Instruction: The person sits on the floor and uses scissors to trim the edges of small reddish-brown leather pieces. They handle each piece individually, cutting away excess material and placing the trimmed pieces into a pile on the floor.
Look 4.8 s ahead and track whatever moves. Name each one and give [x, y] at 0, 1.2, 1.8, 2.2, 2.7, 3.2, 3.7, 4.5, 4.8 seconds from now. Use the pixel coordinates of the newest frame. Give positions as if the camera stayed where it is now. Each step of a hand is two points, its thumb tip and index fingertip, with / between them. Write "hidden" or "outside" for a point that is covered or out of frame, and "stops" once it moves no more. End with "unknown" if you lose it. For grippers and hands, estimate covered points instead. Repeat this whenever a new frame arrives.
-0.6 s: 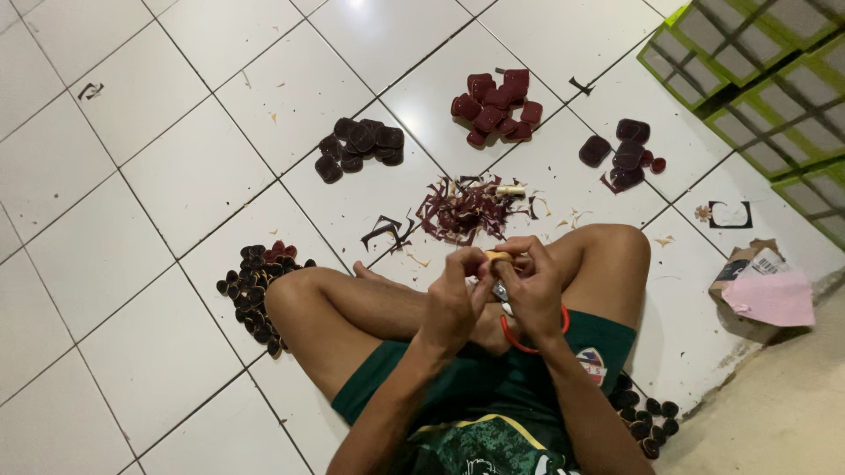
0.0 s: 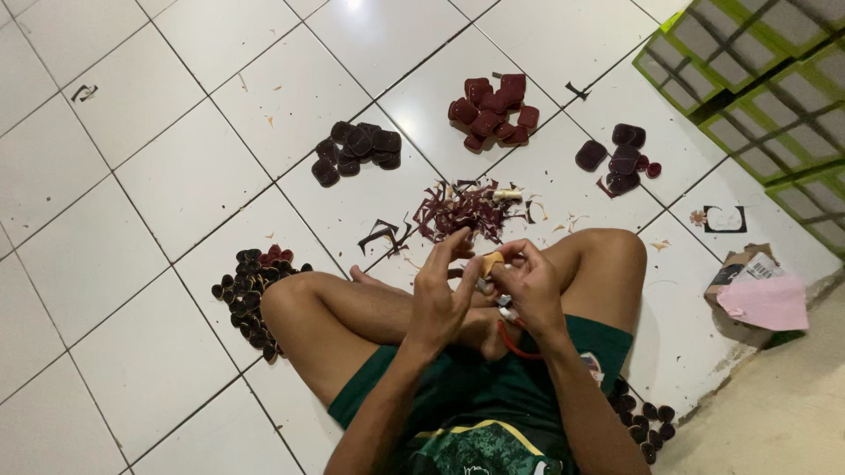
reddish-brown leather piece: [492, 263] [469, 265] [471, 271] [482, 273] [476, 273] [463, 279] [467, 279] [480, 274] [474, 275]
left hand: [478, 263]/[470, 239] [458, 273]/[457, 256] [464, 274]/[461, 261] [474, 280]/[468, 264] [471, 284]/[466, 267] [445, 281]/[462, 272] [456, 285]/[454, 266] [463, 279]/[464, 278] [464, 288]/[456, 274]
right hand: [491, 264]/[496, 252] [475, 279]/[471, 263] [484, 280]/[460, 264] [490, 279]/[474, 265] [490, 279]/[459, 258] [477, 282]/[456, 266] [479, 280]/[450, 263] [493, 278]/[464, 256] [482, 279]/[453, 252]

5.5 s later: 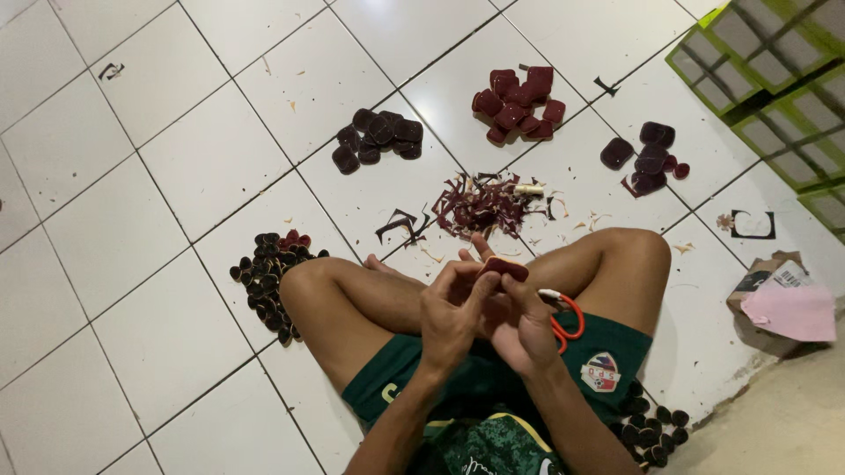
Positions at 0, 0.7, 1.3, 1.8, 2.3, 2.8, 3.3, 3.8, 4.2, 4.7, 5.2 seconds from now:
reddish-brown leather piece: [506, 270] [504, 277] [490, 263] [505, 254] [541, 162] [510, 115] stops
orange-handled scissors: [553, 313] [553, 313] [553, 313] [553, 313] [553, 313] [553, 313] [518, 297] [511, 319] [517, 325] [512, 322] [511, 314]
left hand: [490, 281]/[488, 272] [485, 274]/[479, 262] [482, 260]/[479, 250] [504, 271]/[503, 261] [451, 228]/[443, 215] [439, 208]/[435, 205] [446, 219]/[441, 215] [496, 242]/[511, 256] [504, 257]/[520, 262] [502, 260]/[514, 262] [504, 245]/[500, 268]
right hand: [508, 277]/[486, 245] [511, 282]/[496, 261] [499, 256]/[497, 251] [507, 250]/[503, 248] [537, 151]/[535, 144] [547, 125]/[558, 123] [489, 265]/[497, 241] [485, 229]/[483, 279] [506, 228]/[473, 282] [511, 227]/[484, 285] [510, 225]/[484, 275]

